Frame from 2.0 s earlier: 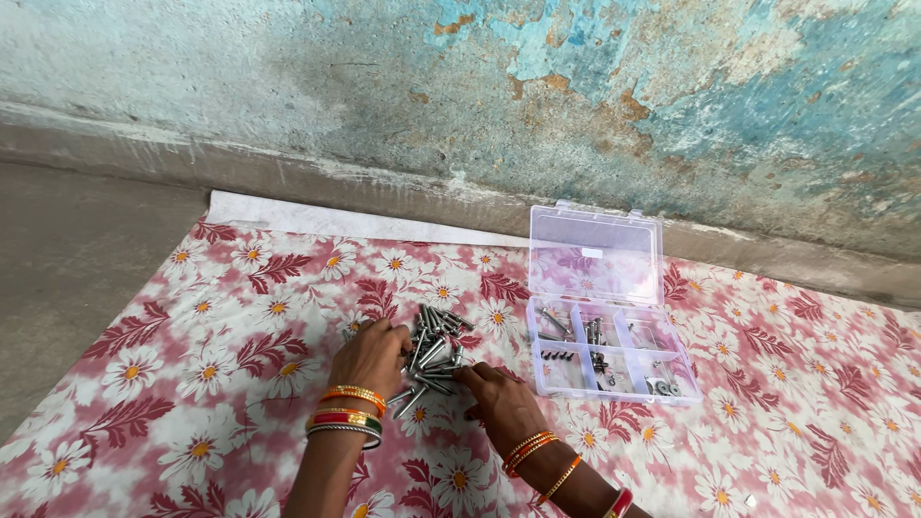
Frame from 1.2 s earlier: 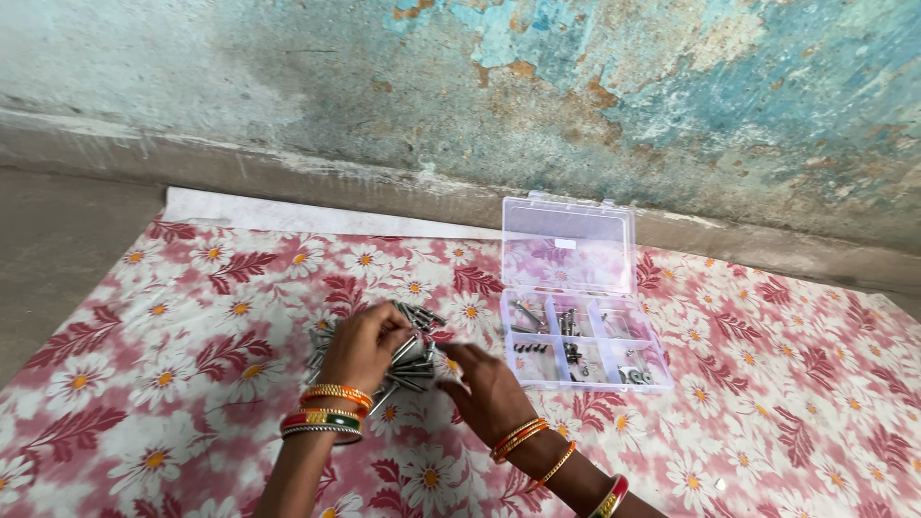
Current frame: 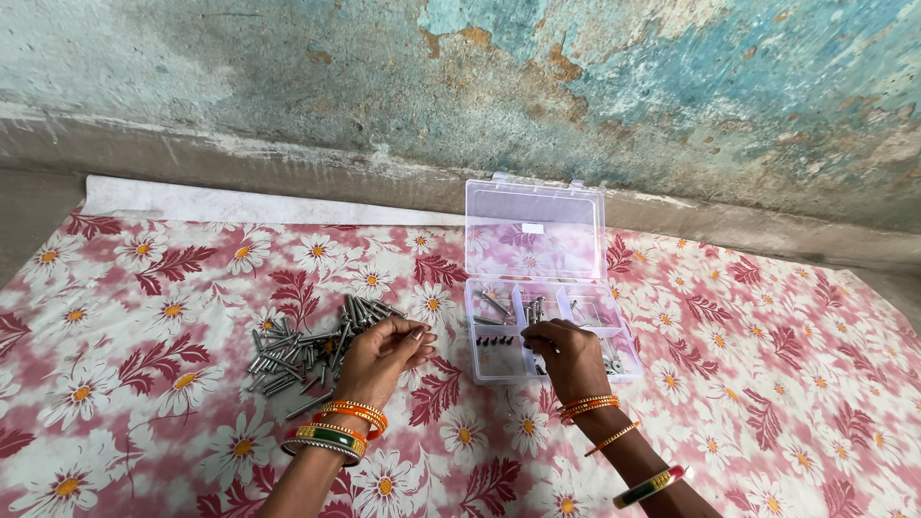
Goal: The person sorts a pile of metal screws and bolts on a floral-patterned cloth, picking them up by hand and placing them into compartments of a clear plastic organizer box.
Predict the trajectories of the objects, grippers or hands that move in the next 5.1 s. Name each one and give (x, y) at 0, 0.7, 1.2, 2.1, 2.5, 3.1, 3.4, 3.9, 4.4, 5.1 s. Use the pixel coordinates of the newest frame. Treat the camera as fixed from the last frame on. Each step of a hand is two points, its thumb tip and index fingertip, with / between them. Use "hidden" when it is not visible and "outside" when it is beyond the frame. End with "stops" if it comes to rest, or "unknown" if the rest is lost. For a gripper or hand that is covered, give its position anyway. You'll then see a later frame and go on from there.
small black screw: hidden hidden hidden hidden hidden hidden (362, 328) (411, 331) (489, 324) (483, 354)
left hand: (416, 334)/(424, 331) (421, 335)/(427, 330) (395, 313)/(397, 309) (315, 351)/(315, 335) (311, 347)/(316, 331) (311, 344)/(314, 328) (351, 329)/(355, 320) (402, 336)/(409, 330) stops
right hand: (532, 339)/(527, 332) (516, 347)/(521, 340) (488, 331)/(495, 319) (382, 367)/(362, 356) (347, 359)/(344, 346) (361, 347)/(359, 344) (378, 352)/(367, 340) (423, 335)/(422, 328) (497, 323)/(498, 320) (488, 347)/(487, 345)

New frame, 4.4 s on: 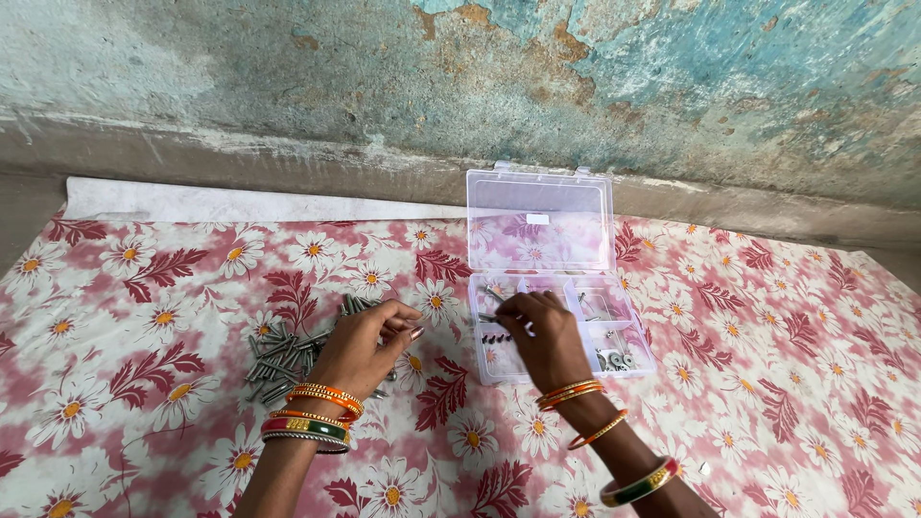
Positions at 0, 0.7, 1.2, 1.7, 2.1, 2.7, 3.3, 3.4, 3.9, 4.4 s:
small black screw: (494, 318) (488, 349) hidden hidden hidden hidden hidden hidden hidden hidden
small black screw: hidden hidden hidden hidden hidden hidden (472, 321) (489, 325) (491, 351) (487, 355)
left hand: (413, 333)/(416, 319) (407, 330)/(410, 320) (379, 314)/(378, 302) (319, 308)/(317, 294) (320, 310)/(316, 298) (321, 312)/(318, 299) (392, 323)/(387, 319) (396, 330)/(393, 324) (391, 327)/(389, 322) (383, 324)/(382, 317)
right hand: (502, 317)/(503, 314) (493, 342)/(491, 340) (466, 320)/(466, 308) (370, 349)/(360, 335) (344, 355)/(347, 341) (361, 343)/(354, 333) (483, 320)/(480, 313) (507, 323)/(494, 315) (498, 349)/(497, 345) (490, 338)/(489, 330)

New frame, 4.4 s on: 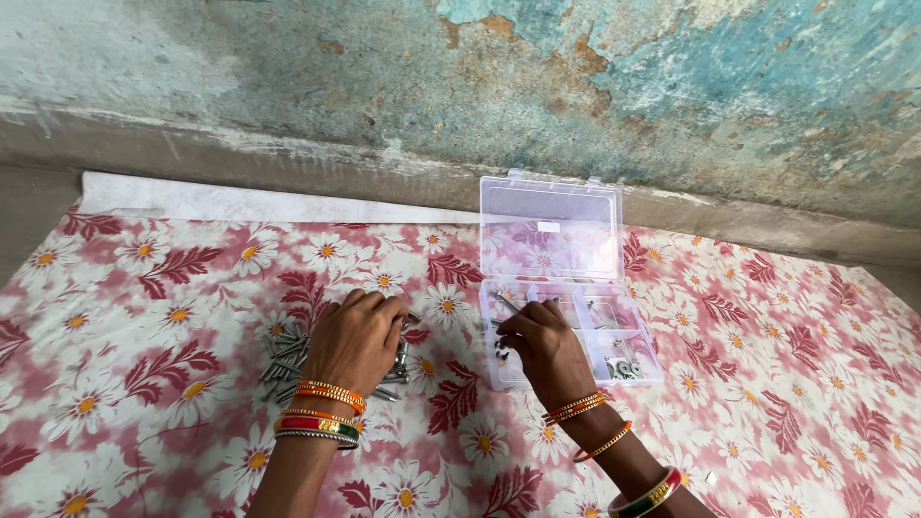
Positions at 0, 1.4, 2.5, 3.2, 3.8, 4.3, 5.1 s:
small black screw: hidden hidden (460, 328) (508, 353) hidden hidden hidden
left hand: (401, 322)/(399, 315) (350, 303)/(342, 298) (404, 323)/(399, 317) (405, 325)/(405, 321) (357, 301)/(354, 291) (342, 304)/(331, 291) (402, 316)/(394, 303)
right hand: (505, 338)/(504, 330) (386, 342)/(382, 332) (467, 327)/(463, 318) (516, 348)/(515, 349) (449, 327)/(448, 320) (390, 342)/(378, 340) (517, 319)/(510, 307)

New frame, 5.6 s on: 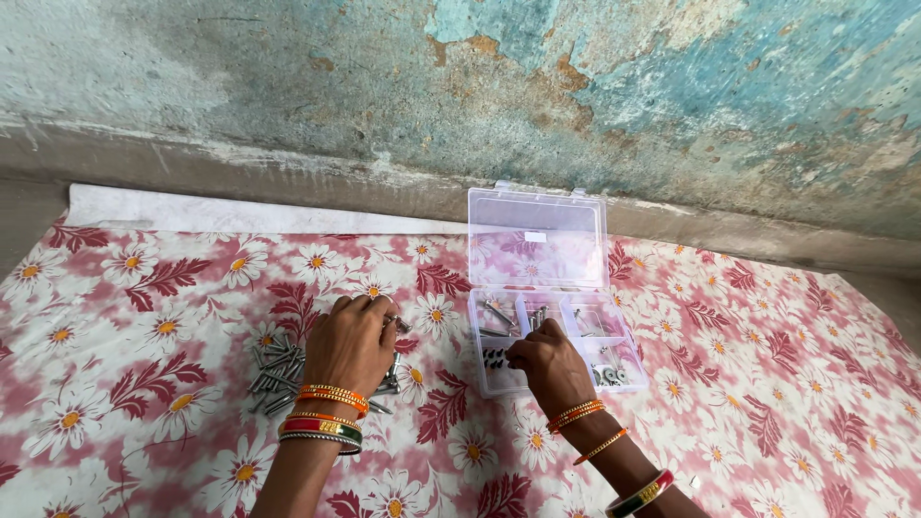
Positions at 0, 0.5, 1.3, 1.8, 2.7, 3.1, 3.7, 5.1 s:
left hand: (392, 326)/(388, 314) (366, 312)/(358, 303) (314, 319)/(317, 304) (321, 317)/(319, 304) (399, 329)/(401, 320) (397, 328)/(397, 322) (367, 314)/(367, 296) (362, 317)/(357, 295)
right hand: (514, 358)/(515, 359) (487, 334)/(485, 327) (366, 352)/(355, 343) (358, 354)/(357, 346) (522, 346)/(522, 343) (523, 355)/(520, 355) (462, 336)/(460, 320) (465, 336)/(462, 330)

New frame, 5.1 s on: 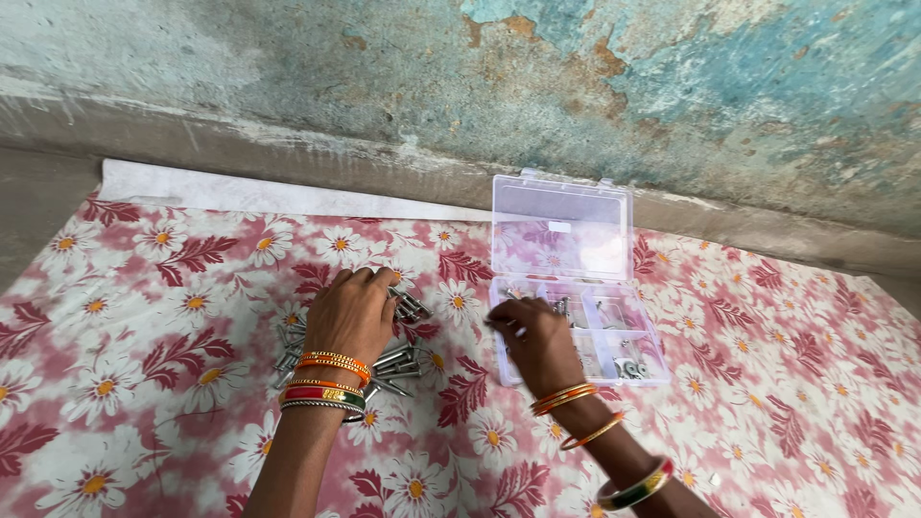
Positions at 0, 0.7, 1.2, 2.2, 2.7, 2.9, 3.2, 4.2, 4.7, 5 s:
small black screw: (488, 322) (529, 348) hidden hidden hidden hidden hidden hidden hidden hidden
small black screw: hidden hidden hidden hidden (489, 319) (519, 338) (510, 357) hidden hidden hidden
left hand: (394, 301)/(390, 279) (410, 309)/(406, 291) (385, 292)/(382, 276) (342, 287)/(338, 268) (402, 299)/(405, 283) (412, 309)/(416, 294) (406, 308)/(411, 294) (323, 291)/(318, 259) (335, 286)/(335, 262) (340, 291)/(342, 267)
right hand: (495, 323)/(493, 318) (531, 340)/(533, 338) (504, 324)/(506, 321) (365, 340)/(347, 327) (497, 318)/(497, 315) (531, 334)/(521, 329) (516, 351)/(510, 344) (372, 349)/(357, 333) (366, 350)/(353, 339) (356, 357)/(340, 342)

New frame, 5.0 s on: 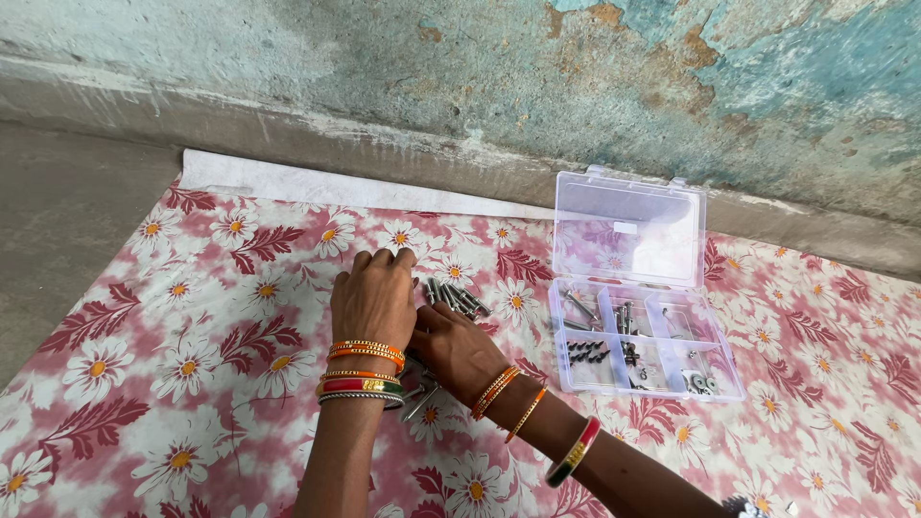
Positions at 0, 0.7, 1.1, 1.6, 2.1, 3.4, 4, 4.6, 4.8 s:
small black screw: hidden hidden (464, 306) (581, 343) (569, 367) hidden hidden hidden hidden
small black screw: hidden hidden hidden hidden hidden hidden (471, 301) (578, 345) (579, 363)
left hand: (404, 288)/(406, 264) (412, 294)/(412, 267) (436, 292)/(442, 269) (505, 323)/(505, 309) (493, 318)/(497, 302) (420, 282)/(419, 270) (442, 291)/(448, 280) (504, 326)/(506, 307) (495, 321)/(492, 313)
right hand: (417, 354)/(402, 338) (419, 358)/(412, 346) (477, 323)/(468, 305) (589, 340)/(587, 337) (576, 359)/(577, 356) (413, 360)/(402, 341) (487, 315)/(474, 299) (587, 344)/(585, 343) (586, 359)/(585, 356)

